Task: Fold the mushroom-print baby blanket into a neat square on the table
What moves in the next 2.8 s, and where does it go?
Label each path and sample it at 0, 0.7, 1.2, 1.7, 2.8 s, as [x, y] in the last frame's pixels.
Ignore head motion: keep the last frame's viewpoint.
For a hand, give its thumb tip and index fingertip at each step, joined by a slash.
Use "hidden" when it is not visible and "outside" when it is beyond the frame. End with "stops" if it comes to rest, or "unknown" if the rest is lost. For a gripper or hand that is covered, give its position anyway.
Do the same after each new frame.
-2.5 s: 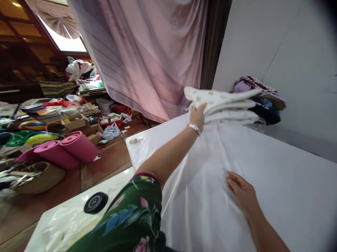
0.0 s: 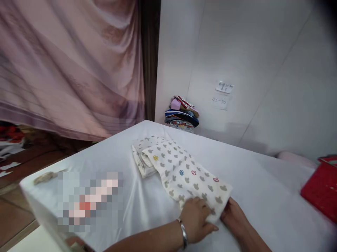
mushroom-print baby blanket: [187, 178] [234, 208] [251, 219] [247, 225] [224, 219]
left hand: [219, 232]/[213, 216] [197, 184]/[200, 177] [209, 198]/[210, 195] outside [173, 188]/[170, 186]
right hand: [221, 190]/[211, 191] [286, 194]/[277, 184] [302, 189]/[293, 184] [312, 192]/[311, 189] [245, 186]/[241, 191]

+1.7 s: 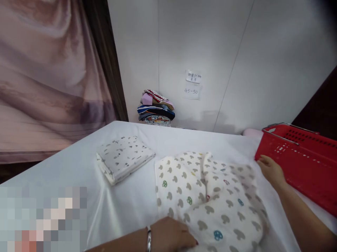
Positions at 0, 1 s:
mushroom-print baby blanket: [211, 200] [194, 201]
left hand: outside/[195, 247] [145, 188]/[143, 187]
right hand: [257, 158]/[257, 156] [210, 167]/[208, 172]

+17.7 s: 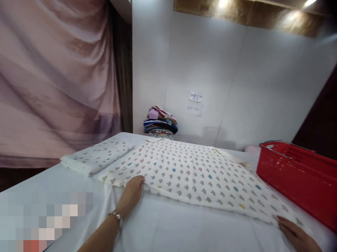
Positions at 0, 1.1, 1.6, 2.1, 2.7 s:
mushroom-print baby blanket: [192, 175] [189, 179] [188, 179] [190, 179] [191, 185]
left hand: [142, 183]/[145, 181] [154, 195]/[152, 200] [154, 198]/[153, 201] [155, 186]/[150, 189] [145, 197]/[138, 203]
right hand: [280, 223]/[278, 222] [246, 207]/[246, 213] [251, 213]/[252, 220] [255, 207]/[255, 211] [263, 226]/[262, 229]

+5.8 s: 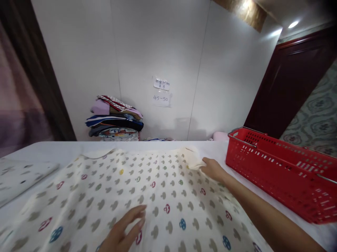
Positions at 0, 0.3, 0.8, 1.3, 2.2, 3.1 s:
mushroom-print baby blanket: [142, 200] [119, 239] [119, 236] [107, 242] [109, 251] [118, 244]
left hand: [140, 221]/[144, 208] [149, 210]/[169, 211] [132, 251]/[140, 240] outside/[138, 244] outside outside
right hand: [204, 169]/[202, 167] [184, 242]/[175, 233] [180, 218]/[182, 215] [184, 212]/[183, 208] outside outside

